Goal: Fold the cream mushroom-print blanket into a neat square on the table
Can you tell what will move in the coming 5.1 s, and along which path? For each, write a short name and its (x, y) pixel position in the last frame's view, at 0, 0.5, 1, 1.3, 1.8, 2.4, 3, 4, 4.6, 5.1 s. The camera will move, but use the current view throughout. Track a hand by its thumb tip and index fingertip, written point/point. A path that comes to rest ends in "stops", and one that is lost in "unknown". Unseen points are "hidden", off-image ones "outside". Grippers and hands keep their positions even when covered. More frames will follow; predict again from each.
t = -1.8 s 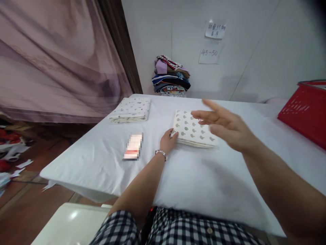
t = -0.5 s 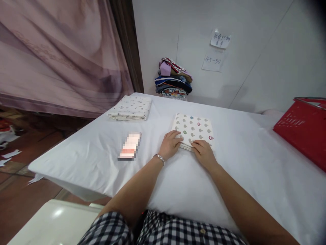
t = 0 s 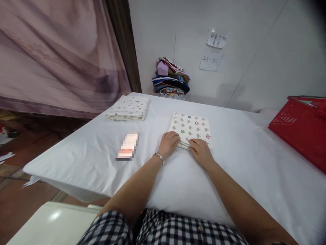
left hand: (180, 140)/(181, 139) (179, 146)/(183, 138) (180, 142)/(183, 140) (180, 144)/(183, 134) (185, 147)/(185, 148) (184, 143)/(185, 146) (182, 145)/(185, 137) (176, 145)/(182, 140) (176, 145)/(182, 138) (177, 139)/(176, 132)
right hand: (191, 147)/(187, 142) (191, 150)/(188, 143) (193, 147)/(189, 142) (193, 143)/(190, 139) (193, 142)/(190, 139) (192, 147)/(188, 141) (193, 146)/(189, 140) (182, 125)/(182, 120) (174, 122)/(175, 117) (200, 127)/(202, 122)

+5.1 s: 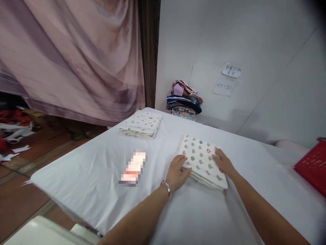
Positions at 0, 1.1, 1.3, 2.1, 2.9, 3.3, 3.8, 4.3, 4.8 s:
cream mushroom-print blanket: (203, 161) (215, 177) (220, 177) (226, 184) (202, 169) (205, 171) stops
left hand: (188, 169)/(187, 159) (209, 195)/(206, 190) (210, 194)/(209, 189) (189, 181)/(191, 166) unknown
right hand: (213, 155)/(215, 150) (239, 194)/(234, 178) (215, 218)/(213, 193) (260, 207)/(270, 187) (232, 163)/(234, 158) (240, 177)/(236, 177) (225, 177)/(230, 181) (231, 178)/(233, 181) (231, 174)/(230, 171)

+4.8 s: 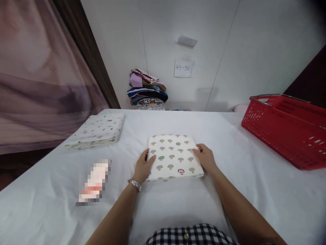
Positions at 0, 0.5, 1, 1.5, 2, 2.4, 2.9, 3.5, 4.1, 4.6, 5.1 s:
right hand: (194, 150)/(195, 147) (192, 145)/(194, 144) (193, 142)/(195, 137) (178, 150)/(183, 140) (178, 158)/(182, 147) (185, 146)/(191, 138) (177, 159)/(181, 147) (173, 144)/(177, 135) (155, 146)/(158, 136) (160, 144)/(162, 136) (187, 138)/(191, 133)

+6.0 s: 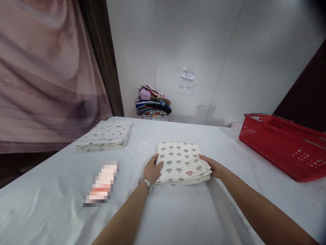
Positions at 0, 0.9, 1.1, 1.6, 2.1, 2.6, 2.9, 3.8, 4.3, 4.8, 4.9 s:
cream mushroom-print blanket: (181, 163) (184, 163) (184, 163) (191, 168) (185, 128) (192, 164) stops
left hand: (162, 162)/(159, 155) (163, 162)/(158, 155) (164, 161)/(158, 156) (168, 174)/(161, 168) (164, 163)/(162, 161) unknown
right hand: (199, 156)/(195, 161) (200, 159)/(197, 162) (200, 156)/(196, 161) (204, 153)/(202, 154) (192, 141)/(184, 131) (181, 177)/(170, 163) (184, 183)/(174, 167) (184, 186)/(183, 185) (187, 184)/(183, 186) (184, 192)/(184, 189) (184, 193)/(184, 189)

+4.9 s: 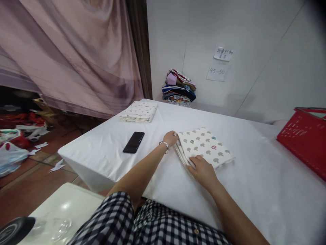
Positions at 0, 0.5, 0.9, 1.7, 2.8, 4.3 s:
cream mushroom-print blanket: (203, 149) (204, 151) (203, 151) (204, 149) (201, 151) (196, 155)
left hand: (179, 137)/(178, 136) (184, 146)/(181, 142) (192, 153)/(188, 148) (183, 137)/(177, 133) (190, 148)/(190, 141) (191, 152)/(190, 143)
right hand: (189, 165)/(190, 164) (194, 160)/(191, 161) (193, 162)/(192, 160) (195, 166)/(191, 165) (192, 173)/(186, 167) (193, 135)/(197, 129)

